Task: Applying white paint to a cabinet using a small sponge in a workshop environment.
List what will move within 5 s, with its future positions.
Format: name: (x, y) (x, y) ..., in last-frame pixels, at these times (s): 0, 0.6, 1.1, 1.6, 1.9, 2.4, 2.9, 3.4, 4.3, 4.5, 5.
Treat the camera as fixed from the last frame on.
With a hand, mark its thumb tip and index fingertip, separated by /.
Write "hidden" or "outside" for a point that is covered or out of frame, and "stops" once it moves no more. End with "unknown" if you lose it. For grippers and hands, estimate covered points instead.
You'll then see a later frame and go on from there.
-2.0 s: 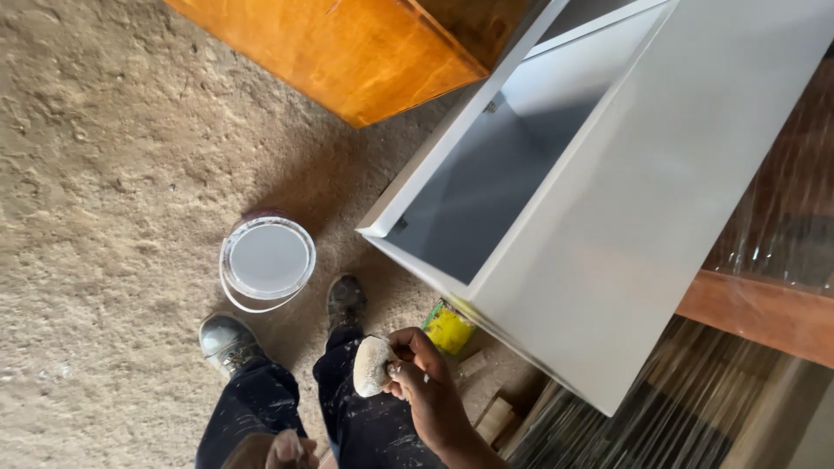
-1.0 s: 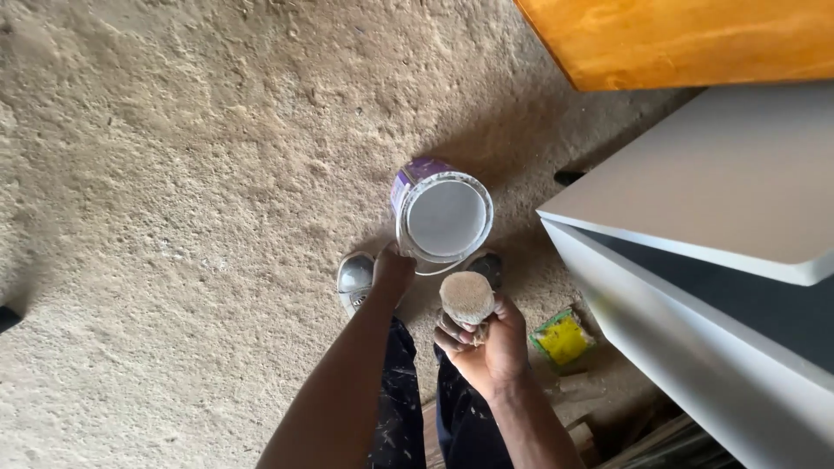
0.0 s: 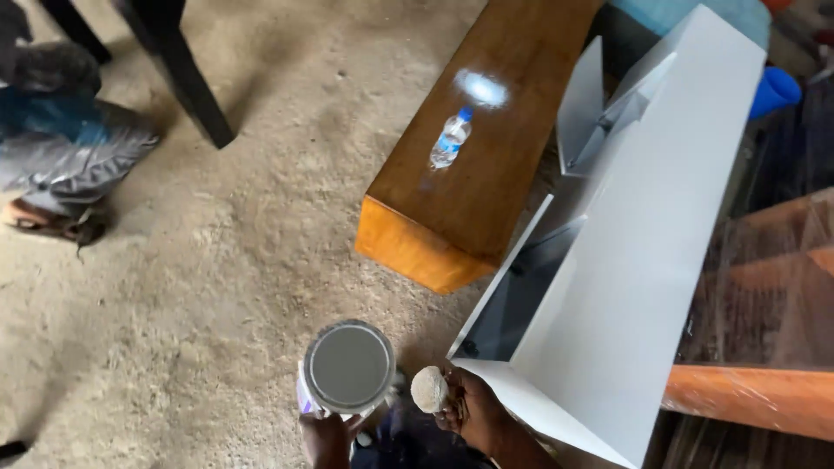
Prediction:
purple paint can with white interior: (347, 369) (331, 181) (293, 34) outside outside outside outside outside outside outside outside
small round cream sponge: (430, 390) (412, 219) (318, 28) outside outside outside outside outside outside outside outside
left hand: (340, 415)/(320, 402) (314, 207)/(313, 200) (234, 7)/(255, 7) outside outside outside outside outside outside outside outside
right hand: (443, 370)/(443, 382) (438, 200)/(423, 209) (341, 19)/(327, 27) outside outside outside outside outside outside outside outside

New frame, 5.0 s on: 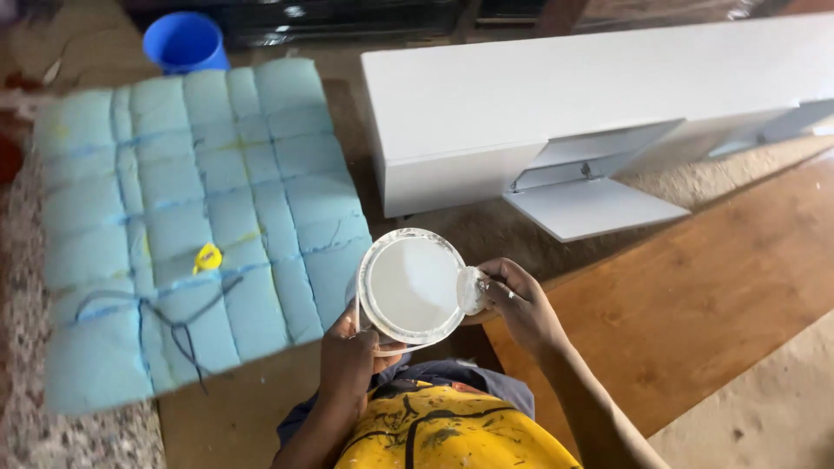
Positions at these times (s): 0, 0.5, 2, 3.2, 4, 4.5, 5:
purple paint can with white interior: (410, 288) (473, 196) (614, 86) (577, 71) (573, 60) (574, 52) (574, 69)
small round cream sponge: (472, 290) (511, 226) hidden (577, 105) (571, 102) (559, 125) (569, 126)
left hand: (374, 339)/(362, 289) (420, 216)/(425, 193) (576, 91)/(575, 81) (546, 67)/(550, 63) (540, 58)/(545, 54) (544, 51)/(548, 49) (542, 66)/(548, 61)
right hand: (485, 282)/(474, 277) (526, 220)/(517, 212) (587, 124)/(585, 132) (582, 93)/(575, 98) (571, 102)/(569, 104) (561, 125)/(559, 127) (585, 116)/(577, 120)

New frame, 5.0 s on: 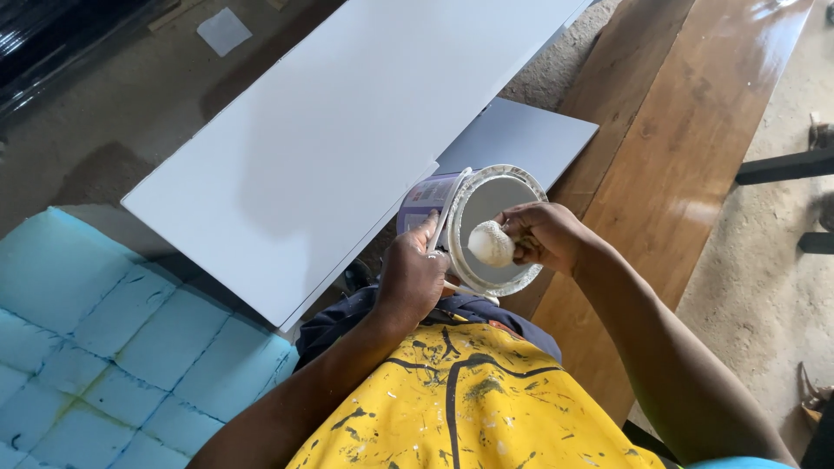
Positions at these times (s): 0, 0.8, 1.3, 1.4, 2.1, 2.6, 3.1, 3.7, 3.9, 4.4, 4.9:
purple paint can with white interior: (482, 229) (485, 226) (484, 202) (482, 198) (494, 93) (512, 62) (505, 69) (506, 90) (506, 94) (497, 95) (501, 110)
small round cream sponge: (491, 244) (489, 254) (479, 236) (497, 231) (570, 90) (523, 70) (569, 68) (524, 68) (538, 56) (547, 43) (500, 89)
left hand: (441, 258)/(432, 205) (445, 252)/(437, 200) (442, 234)/(434, 185) (438, 228)/(430, 185) (474, 119)/(449, 102) (497, 93)/(471, 71) (494, 96)/(463, 80) (496, 108)/(467, 100) (495, 112)/(466, 105) (485, 112)/(455, 103) (483, 126)/(457, 115)
right hand: (505, 225)/(495, 224) (489, 231)/(498, 238) (486, 213)/(487, 222) (497, 205)/(493, 213) (584, 89)/(570, 93) (527, 60)/(521, 71) (584, 56)/(569, 64) (524, 67)/(522, 64) (536, 63)/(532, 57) (547, 44)/(546, 44) (508, 90)/(502, 86)

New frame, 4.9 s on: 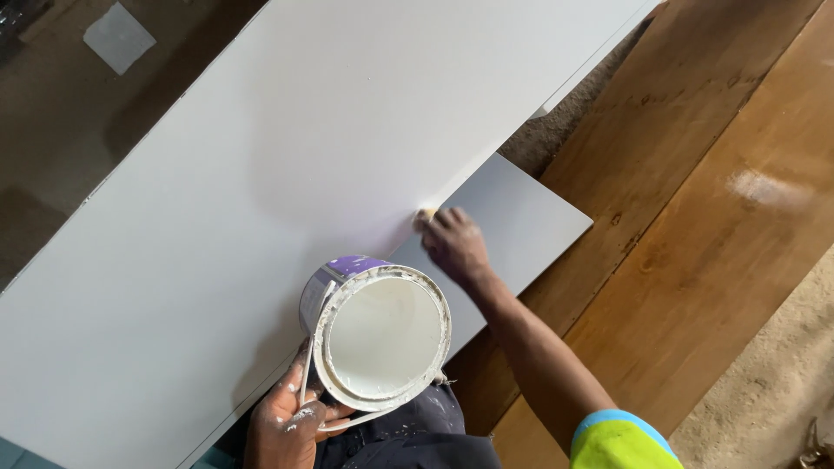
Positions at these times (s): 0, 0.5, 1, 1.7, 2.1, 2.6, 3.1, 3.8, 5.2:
purple paint can with white interior: (378, 332) (380, 342) (384, 348) (386, 359) (387, 364) (330, 379) (342, 393) (366, 391) (381, 375)
small round cream sponge: (426, 220) (463, 193) (517, 136) (480, 273) (465, 211) (426, 209) (422, 281) (492, 170) (409, 264)
left hand: (316, 411)/(312, 337) (325, 417)/(319, 347) (326, 425)/(324, 350) (345, 429)/(337, 355) (346, 436)/(322, 365) (294, 467)/(277, 385) outside/(293, 389) (322, 467)/(305, 391) (335, 454)/(323, 374)
right hand: (437, 221)/(428, 217) (467, 202)/(464, 201) (525, 148)/(522, 137) (491, 275)/(483, 261) (470, 211)/(469, 209) (436, 217)/(429, 216) (423, 274)/(422, 274) (489, 166)/(491, 165) (422, 263)/(413, 264)

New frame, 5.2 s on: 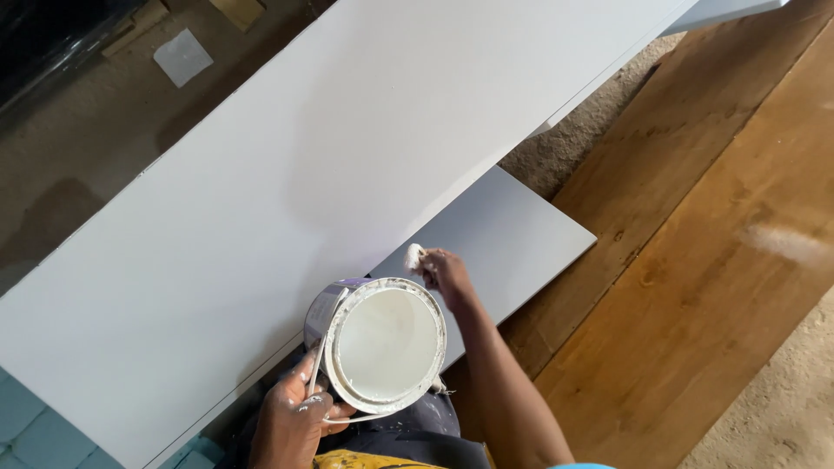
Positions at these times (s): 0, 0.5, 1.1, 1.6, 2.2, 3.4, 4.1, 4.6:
purple paint can with white interior: (379, 343) (368, 359) (296, 465) outside outside (296, 431) outside outside
small round cream sponge: (416, 261) (458, 306) (434, 410) outside outside (456, 427) outside outside
left hand: (330, 406)/(326, 339) (317, 427)/(328, 351) outside/(257, 447) outside outside outside/(230, 450) outside outside
right hand: (428, 259)/(420, 261) (470, 316)/(459, 307) (448, 419)/(439, 416) outside outside (479, 437)/(466, 439) outside outside

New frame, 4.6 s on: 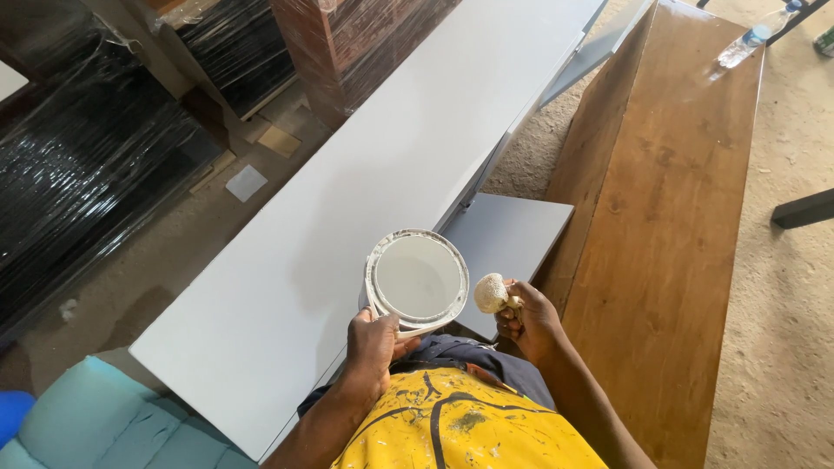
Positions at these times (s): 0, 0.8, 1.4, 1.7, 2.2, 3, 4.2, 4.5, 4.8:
purple paint can with white interior: (416, 281) (447, 273) (470, 320) (489, 389) outside outside outside outside outside
small round cream sponge: (491, 293) (528, 277) (543, 386) outside outside outside outside outside outside
left hand: (395, 319)/(389, 303) (429, 313)/(407, 297) (410, 348)/(423, 320) (422, 392)/(451, 371) outside outside outside outside outside
right hand: (508, 290)/(500, 291) (543, 275)/(536, 274) (564, 398)/(554, 386) outside outside outside outside outside outside

